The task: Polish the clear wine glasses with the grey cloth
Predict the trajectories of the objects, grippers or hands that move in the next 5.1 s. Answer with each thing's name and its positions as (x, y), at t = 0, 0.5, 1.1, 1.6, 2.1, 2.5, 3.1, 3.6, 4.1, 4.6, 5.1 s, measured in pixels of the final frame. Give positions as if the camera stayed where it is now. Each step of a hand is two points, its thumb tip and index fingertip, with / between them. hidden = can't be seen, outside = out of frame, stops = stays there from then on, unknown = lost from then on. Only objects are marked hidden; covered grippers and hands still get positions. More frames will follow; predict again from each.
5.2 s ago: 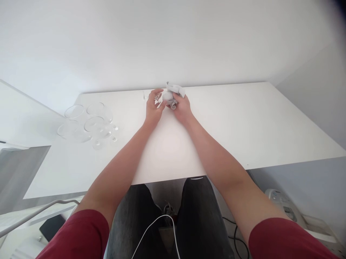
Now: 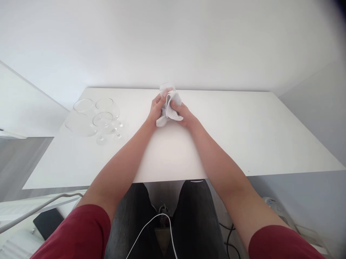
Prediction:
grey cloth: (170, 108) (173, 112) (169, 110) (168, 111) (170, 112) (173, 113) (169, 109) (187, 93) (182, 98) (179, 99) (176, 98)
clear wine glass: (167, 96) (167, 97) (166, 95) (163, 97) (165, 95) (166, 94) (163, 93) (153, 92) (166, 94) (164, 94) (161, 92)
left hand: (167, 93)/(171, 93) (170, 95)/(174, 94) (167, 94)/(171, 91) (163, 93)/(169, 90) (162, 91)/(171, 91) (162, 94)/(171, 91) (161, 91)/(167, 88) (153, 88)/(153, 82) (169, 97)/(166, 87) (165, 92)/(165, 85) (161, 91)/(163, 85)
right hand: (170, 101)/(166, 101) (173, 95)/(165, 101) (165, 103)/(165, 102) (165, 103)/(166, 103) (169, 102)/(166, 103) (170, 102)/(166, 103) (165, 102)/(166, 103) (193, 89)/(187, 88) (183, 91)/(180, 93) (180, 92)/(178, 94) (178, 92)/(178, 93)

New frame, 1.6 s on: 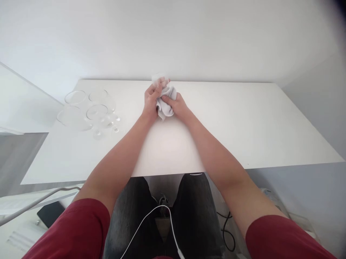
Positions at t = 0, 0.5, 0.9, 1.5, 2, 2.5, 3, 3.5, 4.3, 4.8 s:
grey cloth: (167, 103) (169, 104) (171, 105) (167, 101) (187, 84) (181, 89) (178, 90) (175, 89) (174, 97) (179, 89)
clear wine glass: (161, 88) (162, 85) (163, 84) (161, 84) (150, 82) (163, 84) (161, 84) (158, 82) (160, 82) (156, 81)
left hand: (160, 82)/(167, 80) (160, 81)/(169, 81) (159, 83)/(169, 81) (159, 81)/(165, 78) (149, 78)/(150, 71) (167, 87)/(164, 76) (163, 82)/(162, 74) (159, 80)/(161, 74) (160, 81)/(163, 72) (148, 77)/(158, 72)
right hand: (163, 94)/(164, 95) (167, 93)/(164, 95) (168, 93)/(164, 94) (163, 93)/(164, 94) (193, 78)/(186, 78) (182, 81)/(179, 84) (179, 82)/(176, 85) (177, 82)/(177, 84) (175, 84)/(174, 91) (186, 80)/(178, 85)

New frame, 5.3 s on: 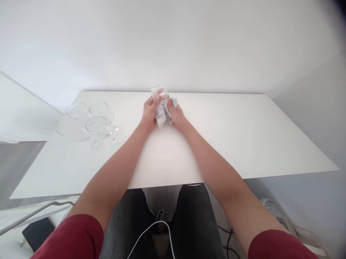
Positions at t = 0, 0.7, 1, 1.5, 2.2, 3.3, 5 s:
grey cloth: (172, 104) (164, 108) (166, 109) (173, 94) (173, 101) (161, 120) (154, 115)
clear wine glass: (161, 97) (157, 95) (159, 95) (167, 108) (152, 95) (165, 103) (200, 98)
clear wine glass: (98, 129) (98, 129) (98, 129) (98, 129) (98, 129) (98, 129) (147, 103)
left hand: (161, 96)/(164, 91) (160, 94)/(160, 89) (157, 92)/(161, 87) (168, 96)/(171, 104) (147, 90)/(143, 82) (168, 101)/(164, 89) (150, 94)/(157, 98)

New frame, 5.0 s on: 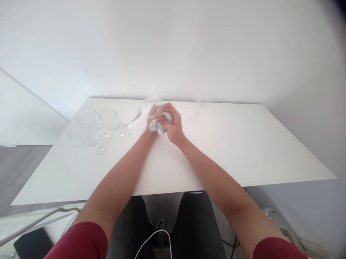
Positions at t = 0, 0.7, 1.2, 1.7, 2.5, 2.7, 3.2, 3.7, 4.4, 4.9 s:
grey cloth: (161, 122) (183, 115) (175, 111) (170, 110) (177, 108) (177, 109) (175, 112) (171, 112) (165, 112) (168, 112)
clear wine glass: (153, 112) (175, 110) (162, 104) (150, 105) (172, 113) (172, 113) (169, 108) (161, 106) (158, 108) (163, 106)
left hand: (155, 103)/(161, 106) (170, 106)/(170, 98) (168, 104)/(160, 97) (161, 102)/(149, 97) (171, 107)/(166, 105) (167, 106)/(165, 107) (164, 101)/(162, 101) (155, 100)/(158, 99) (150, 100)/(155, 103) (159, 102)/(160, 102)
right hand: (169, 108)/(168, 111) (186, 101)/(182, 101) (180, 102)/(181, 102) (183, 100)/(177, 108) (182, 103)/(183, 100) (180, 104)/(182, 100) (179, 102)/(182, 102) unknown

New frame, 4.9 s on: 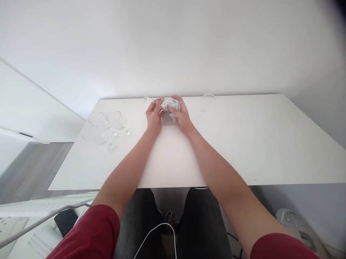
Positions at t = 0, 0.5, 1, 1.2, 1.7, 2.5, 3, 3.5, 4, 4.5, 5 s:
grey cloth: (170, 110) (173, 111) (174, 111) (170, 113) (169, 115) (175, 114) (176, 113) (175, 111) (184, 112) (183, 109) (179, 102)
clear wine glass: (164, 104) (167, 106) (168, 106) (166, 106) (162, 109) (170, 105) (170, 105) (169, 106) (178, 106) (180, 111) (175, 101)
left hand: (161, 100)/(162, 100) (165, 101)/(165, 102) (162, 100)/(163, 105) (163, 100)/(163, 103) (164, 100)/(163, 103) (174, 107)/(170, 99) (173, 105)/(172, 101) (171, 103)/(171, 99) (178, 109)/(174, 100) (180, 110)/(178, 109) (172, 103)/(172, 102)
right hand: (171, 105)/(172, 97) (175, 101)/(178, 94) (171, 105)/(174, 99) (172, 103)/(173, 99) (167, 108)/(169, 101) (179, 99)/(179, 98) (178, 100)/(179, 96) (178, 100)/(178, 96) (189, 97)/(191, 99) (187, 98)/(189, 98) (182, 100)/(183, 89)

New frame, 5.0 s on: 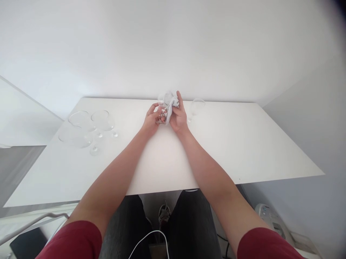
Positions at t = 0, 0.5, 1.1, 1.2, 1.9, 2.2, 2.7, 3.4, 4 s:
grey cloth: (171, 105) (173, 108) (178, 112) (179, 113) (173, 112) (169, 108) (176, 111) (172, 110) (175, 110)
clear wine glass: (167, 104) (171, 111) (173, 115) (173, 116) (170, 115) (167, 114) (172, 115) (168, 113) (172, 113)
left hand: (164, 106)/(164, 104) (170, 114)/(168, 121) (171, 114)/(170, 122) (170, 114)/(169, 122) (170, 114)/(168, 121) (168, 114)/(165, 118) (170, 116)/(168, 124) (168, 113)/(166, 121) (171, 115)/(168, 124)
right hand: (174, 103)/(174, 93) (175, 101)/(176, 99) (181, 98)/(167, 104) (181, 98)/(168, 103) (180, 100)/(169, 105) (168, 105)/(163, 109) (184, 99)/(169, 103) (177, 99)/(166, 106) (182, 99)/(171, 102)

